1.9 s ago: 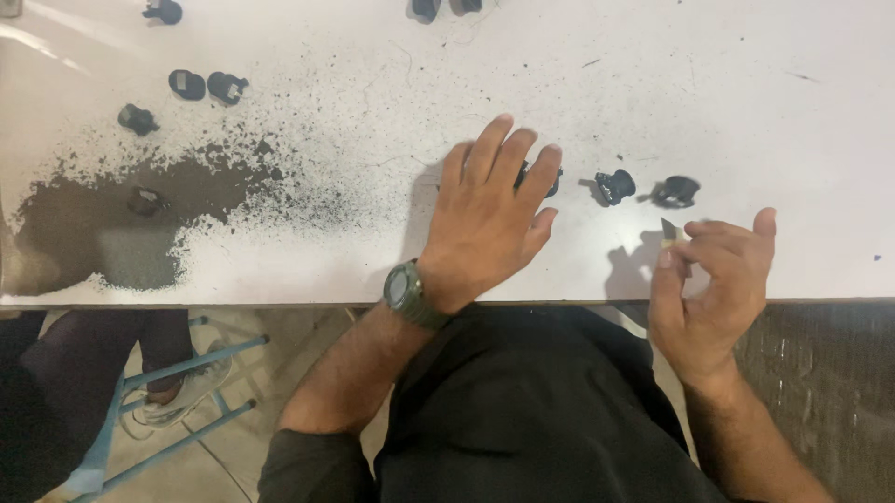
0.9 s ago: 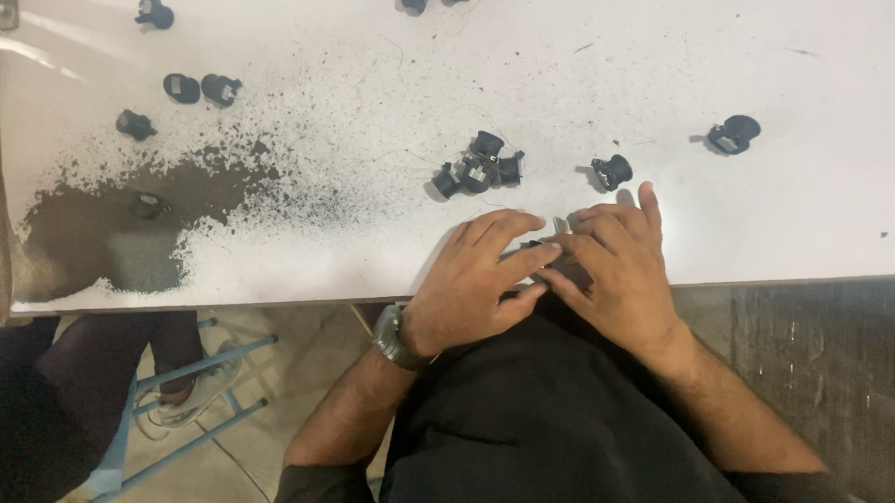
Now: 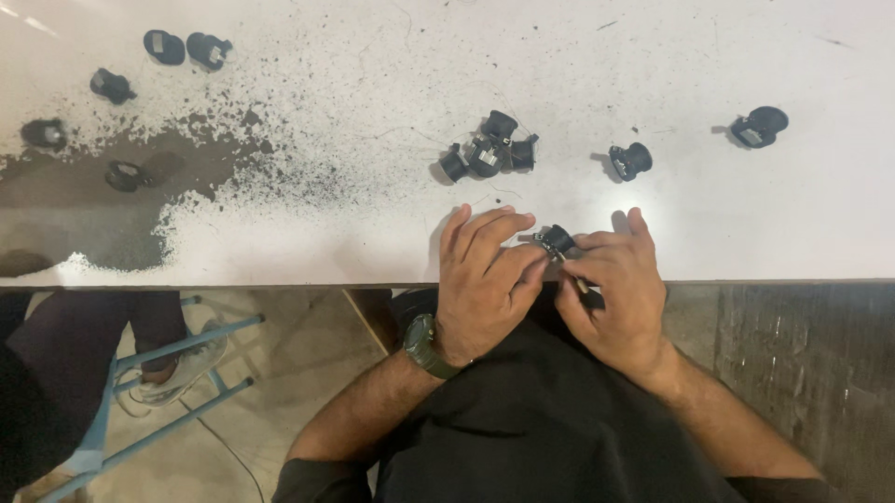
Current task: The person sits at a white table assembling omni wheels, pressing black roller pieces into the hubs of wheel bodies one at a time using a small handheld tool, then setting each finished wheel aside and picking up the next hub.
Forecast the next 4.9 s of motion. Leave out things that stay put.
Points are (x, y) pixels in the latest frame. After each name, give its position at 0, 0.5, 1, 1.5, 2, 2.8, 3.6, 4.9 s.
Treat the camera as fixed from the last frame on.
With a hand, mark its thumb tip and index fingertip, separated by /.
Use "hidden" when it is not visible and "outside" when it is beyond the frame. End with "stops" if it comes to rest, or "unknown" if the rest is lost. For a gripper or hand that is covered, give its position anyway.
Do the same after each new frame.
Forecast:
small blade tool with taped handle: (578, 281) (575, 282) (567, 284) (573, 282) (595, 253) (577, 225) (580, 222) (608, 245)
black plastic wheel hub: (555, 242) (555, 244) (552, 244) (555, 245) (557, 242) (549, 249) (557, 250) (588, 215)
left hand: (538, 263)/(536, 253) (545, 264)/(542, 254) (539, 260)/(538, 252) (540, 262)/(544, 251) (518, 254)/(510, 227) (526, 256)/(524, 252) (529, 256)/(527, 249) (550, 233)/(539, 227)
right hand: (567, 277)/(573, 266) (563, 278)/(570, 269) (560, 282)/(566, 283) (566, 278)/(574, 274) (591, 268)/(580, 258) (548, 269)/(563, 238) (560, 271)/(566, 233) (603, 242)/(612, 236)

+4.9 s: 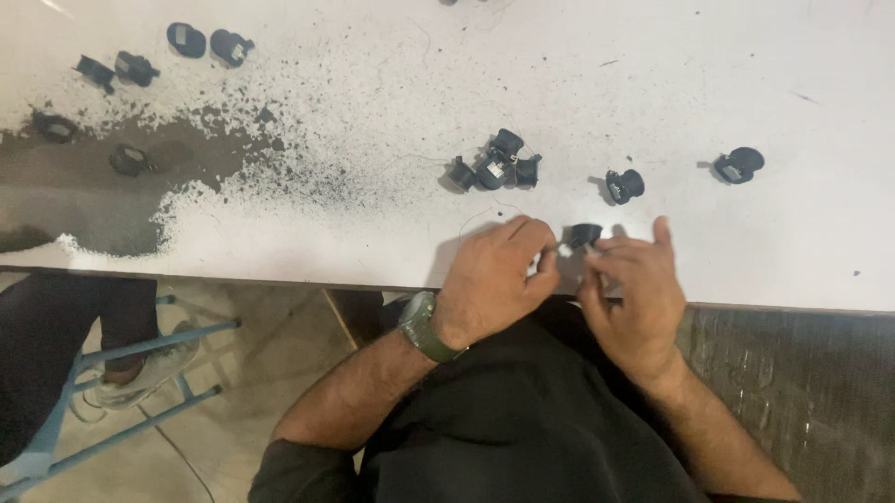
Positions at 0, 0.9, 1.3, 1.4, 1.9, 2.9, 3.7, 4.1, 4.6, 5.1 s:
small blade tool with taped handle: (598, 265) (551, 226) (574, 235) (578, 235) (574, 299) (564, 300) (584, 233) (580, 241) (579, 242) (576, 302)
black plastic wheel hub: (582, 236) (660, 192) stops
black plastic wheel hub: (527, 170) (537, 256) (559, 258) (559, 258) (559, 261) (555, 259) (561, 257) stops
left hand: (546, 250)/(536, 243) (513, 267)/(512, 250) (538, 277)/(547, 258) (534, 279)/(539, 262) (537, 281)/(538, 268) (535, 280)/(535, 273) (540, 260)/(543, 245) (526, 273)/(528, 266) (531, 267)/(527, 259) (542, 280)/(534, 272)
right hand: (594, 263)/(603, 257) (533, 277)/(546, 239) (550, 281)/(565, 247) (550, 280)/(569, 246) (563, 296)/(570, 291) (561, 300)/(568, 304) (563, 279)/(575, 248) (551, 280)/(569, 253) (554, 283)/(568, 253) (569, 297)/(576, 291)

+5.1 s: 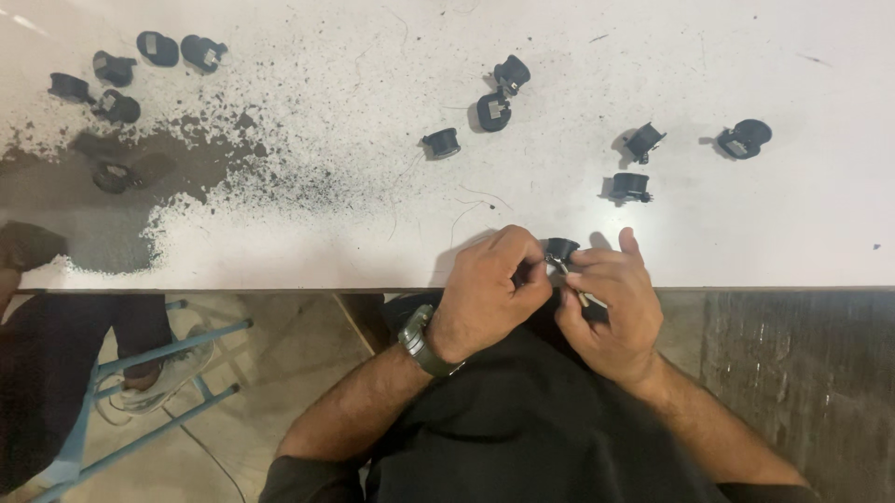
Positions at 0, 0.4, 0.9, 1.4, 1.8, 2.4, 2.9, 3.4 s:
small blade tool with taped handle: (578, 291) (607, 268) (539, 248) (518, 335) (595, 223) (575, 211) (589, 268) (575, 291)
black plastic wheel hub: (561, 251) (588, 226) (676, 228) (676, 228) (676, 228) hidden hidden hidden
black plastic wheel hub: (442, 142) (442, 142) (448, 144) (400, 216) (557, 226) (556, 236) (556, 248) (557, 249)
left hand: (541, 270)/(532, 262) (531, 248)/(527, 239) (446, 163)/(431, 137) (403, 230)/(381, 211) (554, 244)/(541, 230) (528, 256)/(541, 226) (537, 267)/(535, 251) (539, 269)/(539, 260)
right hand: (570, 285)/(576, 279) (598, 250)/(605, 244) (555, 273)/(535, 254) (539, 356)/(519, 357) (582, 276)/(587, 241) (555, 257)/(567, 225) (574, 282)/(585, 274) (563, 281)/(571, 275)

